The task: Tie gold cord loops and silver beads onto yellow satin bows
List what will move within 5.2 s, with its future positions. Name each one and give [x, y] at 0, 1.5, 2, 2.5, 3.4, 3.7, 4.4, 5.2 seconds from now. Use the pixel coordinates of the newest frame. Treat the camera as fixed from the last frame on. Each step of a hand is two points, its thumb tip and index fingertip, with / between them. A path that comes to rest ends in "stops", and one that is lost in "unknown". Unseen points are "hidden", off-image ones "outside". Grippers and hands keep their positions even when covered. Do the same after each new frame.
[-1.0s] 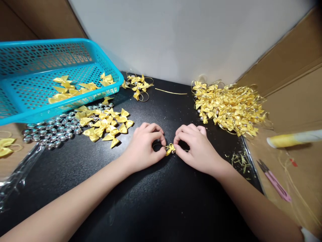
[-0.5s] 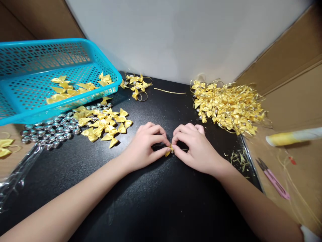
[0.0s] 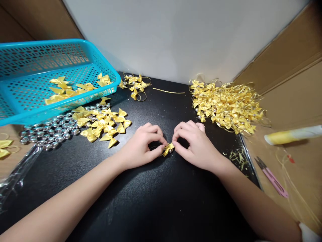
yellow satin bow with silver bead and cord loop: [169, 149] [170, 148] [176, 151] [179, 152] [179, 152] [179, 154] stops
pink thread snips: [272, 177] [272, 177] [272, 177] [272, 177] [272, 177] [272, 177] [244, 155] [186, 156]
left hand: [166, 146]/[167, 149] [167, 145]/[168, 145] [172, 147]/[172, 145] [175, 148]/[175, 138] [175, 149]/[175, 151] [177, 154]/[180, 155] [179, 160]/[179, 157] [177, 160]/[179, 155]
right hand: [174, 142]/[175, 146] [174, 140]/[174, 143] [173, 137]/[174, 141] [174, 134]/[175, 139] [186, 132]/[184, 130] [257, 163]/[263, 161] [242, 158]/[238, 155] [191, 157]/[190, 158]

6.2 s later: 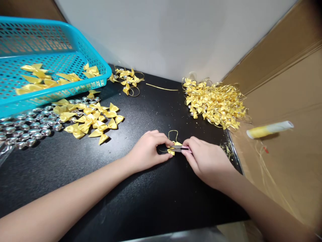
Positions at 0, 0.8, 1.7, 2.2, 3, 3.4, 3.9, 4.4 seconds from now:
pink thread snips: [181, 149] [179, 147] [180, 145] [188, 143] [180, 152] [182, 153] [180, 152] [188, 148]
left hand: [171, 154]/[174, 149] [172, 154]/[175, 148] [172, 154]/[176, 146] [168, 151]/[177, 146] [167, 146]/[173, 145] [170, 145]/[169, 146] [169, 144]/[166, 149] [168, 145]/[167, 148]
right hand: [184, 150]/[184, 150] [181, 147]/[181, 149] [181, 144]/[180, 148] [187, 150]/[188, 148] [173, 149]/[170, 149] [176, 149]/[173, 153] [177, 152]/[174, 153] [179, 152]/[178, 145]

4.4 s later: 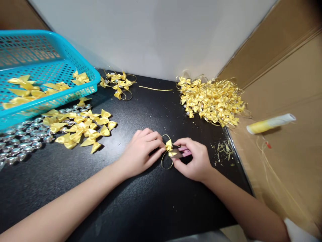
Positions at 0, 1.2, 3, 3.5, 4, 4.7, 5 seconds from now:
yellow satin bow with silver bead and cord loop: [170, 148] [168, 146] [169, 148] [169, 148] [177, 139] [171, 144] [173, 144]
pink thread snips: [181, 153] [177, 149] [245, 145] [250, 148] stops
right hand: [175, 155]/[173, 148] [172, 151]/[181, 151] [240, 144]/[240, 143] [189, 150]/[189, 144] [174, 144]/[176, 151] [177, 148]/[175, 145] [178, 147]/[177, 150]

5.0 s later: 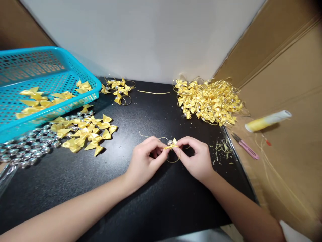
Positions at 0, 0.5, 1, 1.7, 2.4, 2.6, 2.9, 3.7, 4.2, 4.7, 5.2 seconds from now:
yellow satin bow with silver bead and cord loop: [172, 145] [171, 144] [170, 147] [170, 149] [167, 150] [169, 149] [169, 148] [168, 151] [166, 151] [166, 150] [170, 151]
left hand: [169, 150]/[169, 152] [166, 146]/[165, 150] [169, 151]/[167, 153] [167, 149]/[165, 154] [168, 152]/[167, 147] [167, 148]/[169, 151] [168, 146]/[166, 152] [167, 152]/[164, 160] stops
right hand: [175, 147]/[175, 150] [177, 144]/[182, 145] [174, 151]/[173, 150] [176, 147]/[181, 156] [175, 147]/[178, 158] [175, 149]/[178, 159] [176, 149]/[177, 159] [175, 150]/[176, 160] [173, 151]/[172, 154] [173, 151]/[172, 155] [242, 148]/[252, 143]

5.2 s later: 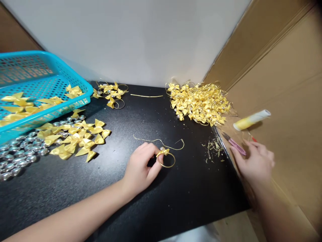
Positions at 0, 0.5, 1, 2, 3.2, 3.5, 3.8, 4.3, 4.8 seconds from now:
yellow satin bow with silver bead and cord loop: [165, 153] [166, 157] [167, 159] [167, 158] [164, 146] stops
pink thread snips: [234, 144] [231, 141] [181, 156] [182, 155] [178, 155] stops
left hand: [161, 155]/[159, 162] [163, 160]/[162, 165] [165, 161]/[165, 166] [166, 159]/[165, 166] [162, 149]/[161, 161] [162, 148]/[165, 157] [162, 149]/[167, 155] [164, 150]/[169, 153] [164, 151]/[170, 153]
right hand: [232, 146]/[240, 141] [228, 143]/[228, 139] [180, 160]/[184, 154] [180, 158]/[186, 156] [173, 159]/[179, 164] [173, 159]/[180, 164] [174, 158]/[180, 164] [173, 157]/[176, 162] [173, 158]/[177, 163]

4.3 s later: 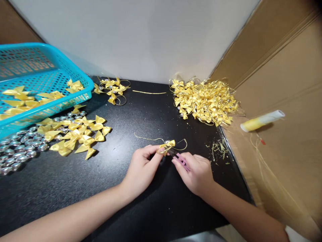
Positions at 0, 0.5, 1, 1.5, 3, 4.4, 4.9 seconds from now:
pink thread snips: [180, 159] [180, 159] [179, 159] [179, 158] [182, 156] [243, 146] [245, 150]
left hand: [165, 150]/[171, 153] [166, 151]/[172, 153] [167, 151]/[173, 154] [166, 150]/[171, 154] [168, 154]/[176, 151] [163, 150]/[166, 160] [164, 151]/[166, 160]
right hand: [175, 158]/[178, 163] [175, 158]/[179, 164] [176, 158]/[179, 164] [178, 160]/[181, 167] [179, 161]/[184, 168] [239, 147]/[241, 150] [229, 240]/[217, 217]

